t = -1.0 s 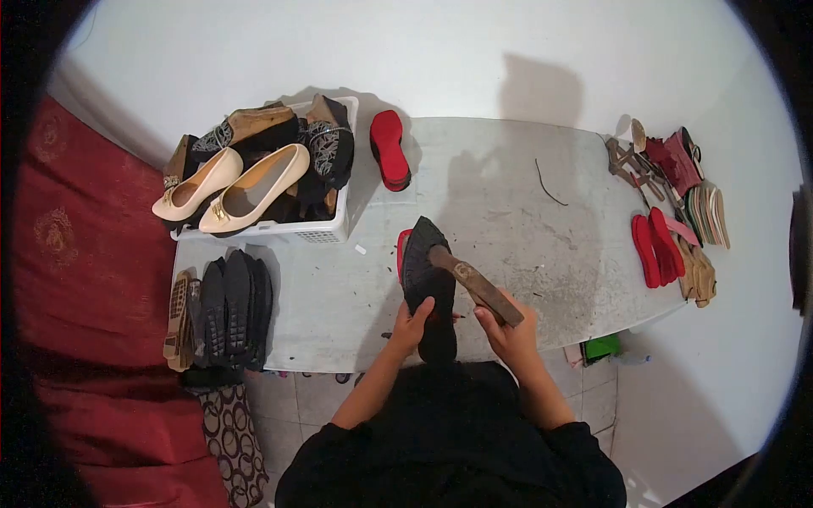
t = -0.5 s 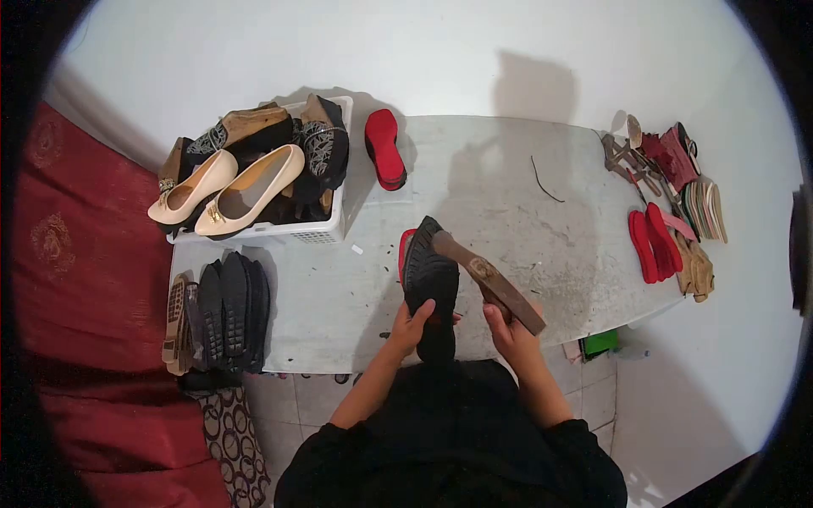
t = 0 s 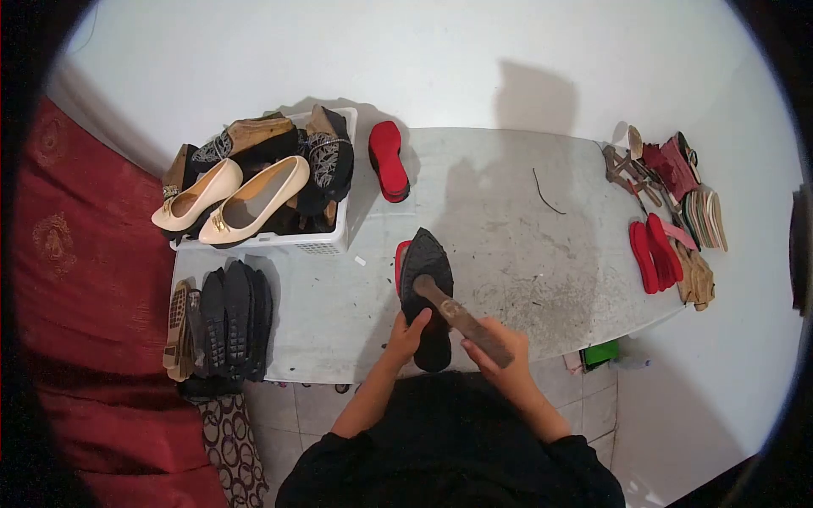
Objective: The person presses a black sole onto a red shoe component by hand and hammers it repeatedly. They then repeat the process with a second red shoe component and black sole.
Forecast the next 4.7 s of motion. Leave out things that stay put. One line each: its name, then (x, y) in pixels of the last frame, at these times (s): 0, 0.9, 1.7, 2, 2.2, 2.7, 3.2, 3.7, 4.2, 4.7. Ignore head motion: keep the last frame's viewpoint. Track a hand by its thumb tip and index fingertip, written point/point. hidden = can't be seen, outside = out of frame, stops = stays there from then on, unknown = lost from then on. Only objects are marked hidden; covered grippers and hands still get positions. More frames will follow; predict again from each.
wooden-handled hammer: (457, 316) (463, 305) (444, 338) (439, 354) (440, 360) (450, 363) (454, 364) (443, 371) (455, 360) (464, 321)
black sole with red insole: (427, 297) (422, 297) (401, 289) (400, 290) (396, 290) (394, 294) (397, 293) (393, 291) (400, 292) (419, 296)
left hand: (421, 303)/(427, 297) (421, 306)/(432, 301) (396, 293)/(415, 296) (398, 292)/(411, 292) (389, 292)/(406, 292) (381, 292)/(405, 295) (385, 292)/(408, 295) (385, 287)/(406, 292) (392, 290)/(413, 296) (411, 301)/(419, 296)
right hand: (464, 339)/(473, 328) (461, 333)/(470, 321) (451, 362)/(460, 346) (449, 369)/(455, 357) (450, 377)/(456, 363) (454, 383)/(462, 370) (458, 381)/(466, 367) (456, 385)/(463, 370) (463, 377)/(469, 367) (468, 345)/(475, 336)

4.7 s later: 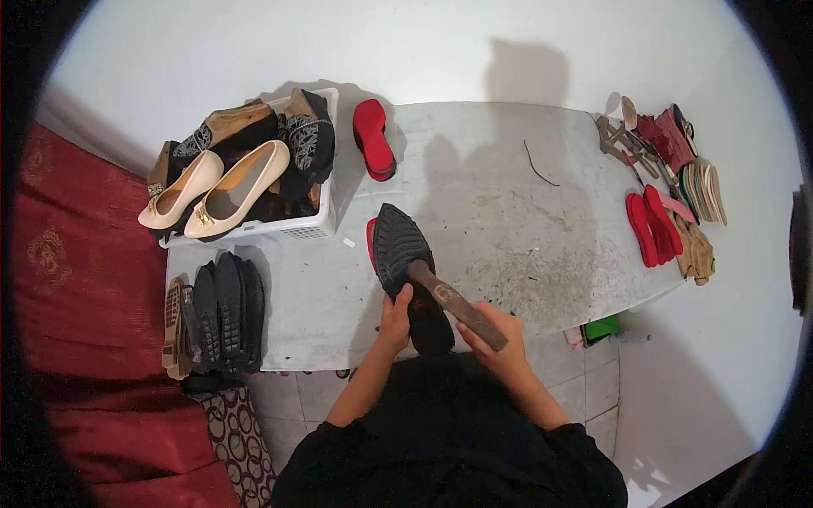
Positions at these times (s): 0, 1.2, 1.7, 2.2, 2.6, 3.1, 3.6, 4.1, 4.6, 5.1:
wooden-handled hammer: (452, 301) (494, 288) (491, 298) stops
black sole with red insole: (408, 276) (397, 274) (395, 276) (396, 278) (400, 278) (404, 275) (412, 273) (404, 293) (401, 287) (409, 225)
left hand: (400, 281)/(408, 276) (389, 275)/(410, 276) (388, 276)/(409, 276) (389, 276)/(411, 279) (396, 277)/(417, 278) (401, 278)/(406, 270) (415, 280)/(397, 259) (391, 281)/(362, 266) (384, 277)/(364, 257) (395, 211)/(376, 192)
right hand: (459, 326)/(466, 316) (486, 291)/(498, 284) (478, 297)/(489, 287) (421, 334)/(415, 329) (418, 334)/(416, 326) (425, 335)/(422, 320) (430, 329)/(433, 308) (450, 333)/(447, 315) (438, 345)/(427, 305) (441, 293)/(429, 262)

